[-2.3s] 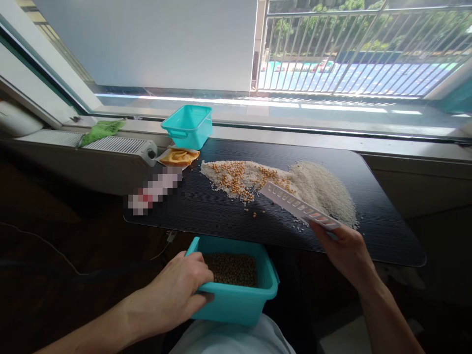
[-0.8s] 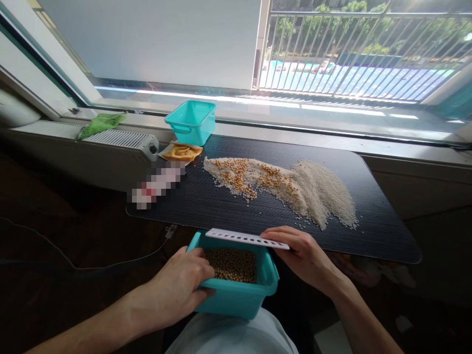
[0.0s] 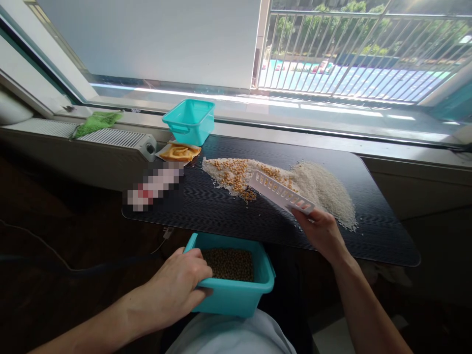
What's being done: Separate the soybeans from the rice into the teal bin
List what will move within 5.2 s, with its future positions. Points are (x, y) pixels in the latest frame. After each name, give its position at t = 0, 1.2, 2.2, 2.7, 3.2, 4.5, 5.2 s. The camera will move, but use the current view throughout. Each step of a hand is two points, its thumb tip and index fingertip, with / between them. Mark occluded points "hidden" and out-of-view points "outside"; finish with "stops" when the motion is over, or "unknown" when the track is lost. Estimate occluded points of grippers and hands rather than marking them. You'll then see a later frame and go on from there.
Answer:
teal plastic bin containing soybeans: (229, 274) (231, 273) (206, 266) (224, 269) (225, 269) (226, 269) (220, 268)
white slotted plastic scraper: (280, 194) (291, 233) (226, 238) (289, 200) (268, 197) (289, 219) (276, 221)
left hand: (202, 287)/(198, 296) (208, 285)/(202, 293) (184, 285)/(177, 294) (201, 283)/(194, 291) (200, 282)/(195, 291) (203, 280)/(197, 289) (198, 281)/(190, 291)
right hand: (294, 210)/(288, 210) (304, 247)/(295, 241) (252, 243)/(238, 241) (303, 214)/(294, 208) (282, 206)/(274, 205) (303, 233)/(294, 230) (290, 235)/(282, 232)

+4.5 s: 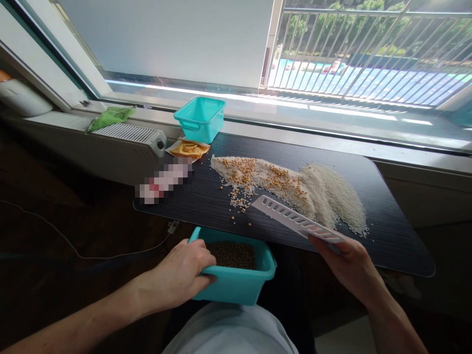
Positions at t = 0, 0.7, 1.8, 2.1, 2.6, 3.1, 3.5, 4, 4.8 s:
teal plastic bin containing soybeans: (232, 265) (226, 264) (224, 264) (222, 263) (221, 263) (224, 262) (224, 262) (226, 264) (222, 263)
white slotted plastic scraper: (296, 220) (284, 221) (270, 239) (249, 238) (284, 190) (273, 182) (284, 198) (284, 215) (270, 218)
left hand: (209, 275)/(203, 283) (204, 276)/(196, 284) (202, 275)/(195, 283) (200, 276)/(193, 283) (198, 272)/(191, 282) (201, 271)/(194, 281) (204, 272)/(197, 280) (204, 274)/(196, 282) (199, 276)/(193, 284)
right hand: (311, 235)/(301, 232) (298, 236)/(289, 233) (286, 251)/(277, 248) (267, 251)/(257, 250) (293, 206)/(288, 208) (286, 197)/(281, 200) (297, 212)/(289, 211) (297, 228)/(288, 226) (284, 230)/(275, 228)

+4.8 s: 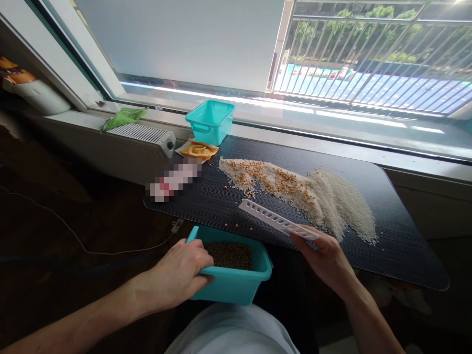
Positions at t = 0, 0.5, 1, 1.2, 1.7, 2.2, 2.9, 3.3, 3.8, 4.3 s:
teal plastic bin containing soybeans: (229, 265) (225, 263) (227, 262) (230, 263) (232, 263) (235, 262) (212, 253) (219, 258) (222, 259) (223, 260)
white slotted plastic scraper: (277, 221) (246, 208) (293, 181) (295, 180) (279, 200) (264, 227) (236, 219) (277, 187) (273, 187) (278, 194)
left hand: (206, 275)/(200, 283) (202, 273)/(196, 281) (206, 271)/(199, 279) (209, 270)/(203, 278) (210, 272)/(202, 278) (216, 271)/(208, 279) (192, 264)/(186, 275) (198, 267)/(193, 277) (201, 268)/(195, 278) (203, 268)/(194, 277)
right hand: (292, 234)/(283, 232) (265, 218)/(254, 216) (303, 196)/(297, 200) (305, 194)/(300, 200) (292, 213)/(284, 211) (278, 250)/(267, 242) (255, 223)/(245, 224) (287, 199)/(280, 199) (286, 198)/(279, 201) (291, 205)/(283, 205)

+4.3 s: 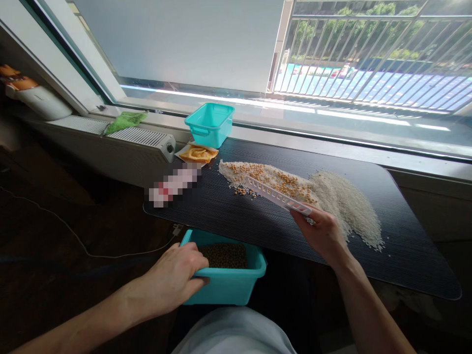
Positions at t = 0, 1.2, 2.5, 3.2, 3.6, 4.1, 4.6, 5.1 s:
teal plastic bin containing soybeans: (223, 266) (224, 266) (225, 266) (230, 274) (225, 269) (216, 262) (251, 285) (258, 290)
white slotted plastic scraper: (279, 198) (263, 200) (283, 201) (272, 194) (264, 201) (238, 237) (335, 228) (324, 209)
left hand: (202, 276)/(193, 285) (204, 275)/(196, 284) (205, 275)/(199, 284) (208, 283)/(202, 292) (204, 278)/(196, 288) (197, 274)/(189, 281) (228, 291)/(220, 300) (233, 296)/(228, 303)
right hand: (292, 209)/(284, 210) (281, 211)/(272, 211) (297, 214)/(289, 215) (286, 207)/(282, 213) (279, 213)/(272, 214) (262, 238)/(248, 237) (349, 250)/(337, 240) (337, 228)/(326, 224)

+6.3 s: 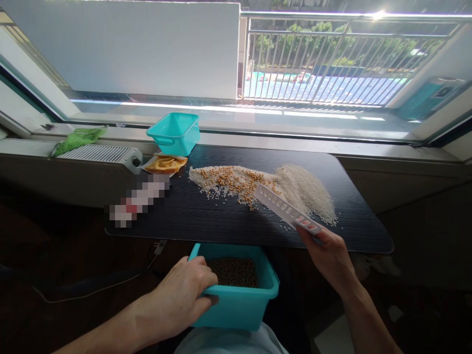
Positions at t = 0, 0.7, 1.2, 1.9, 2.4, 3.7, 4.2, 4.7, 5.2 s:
teal plastic bin containing soybeans: (232, 285) (232, 284) (232, 284) (232, 284) (231, 284) (211, 279) (210, 276) (210, 275) (206, 275)
white slotted plastic scraper: (287, 209) (276, 210) (278, 239) (266, 213) (275, 223) (264, 235) (264, 219) (264, 223) (247, 242)
left hand: (211, 295)/(203, 306) (211, 295)/(203, 305) (211, 295)/(202, 303) (211, 295)/(203, 304) (211, 294)/(203, 303) (192, 291)/(184, 303) (190, 288)/(184, 299) (191, 288)/(185, 298) (186, 290)/(179, 301)
right hand: (298, 227)/(291, 223) (291, 223)/(283, 220) (295, 252)/(285, 248) (283, 221)/(275, 219) (291, 233)/(283, 230) (280, 245)/(269, 242) (278, 231)/(270, 228) (279, 236)/(270, 234) (264, 250)/(254, 249)

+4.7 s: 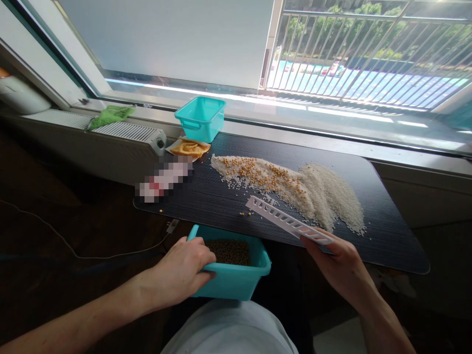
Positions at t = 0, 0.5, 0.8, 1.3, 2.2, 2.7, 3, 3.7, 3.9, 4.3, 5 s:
teal plastic bin containing soybeans: (228, 262) (224, 261) (189, 250) (143, 241) (238, 271) (238, 270) (238, 269) (233, 264) (233, 264) (233, 263) (220, 259)
white slotted plastic scraper: (288, 221) (268, 236) (222, 227) (143, 208) (305, 197) (298, 197) (288, 195) (289, 221) (298, 224) (296, 229) (227, 212)
left hand: (210, 270)/(204, 278) (205, 271)/(198, 280) (173, 263)/(165, 274) (132, 251)/(129, 258) (215, 280)/(210, 291) (218, 276)/(211, 286) (216, 275)/(210, 283) (216, 270)/(207, 279) (215, 270)/(207, 280) (213, 271)/(206, 279) (200, 270)/(193, 279)
right hand: (304, 236)/(293, 232) (286, 248)/(275, 245) (243, 235)/(231, 235) (175, 211)/(163, 216) (319, 214)/(311, 215) (310, 214)/(302, 216) (301, 214)/(294, 216) (304, 234)/(294, 232) (310, 241)/(302, 236) (307, 246)/(299, 240) (249, 224)/(239, 226)

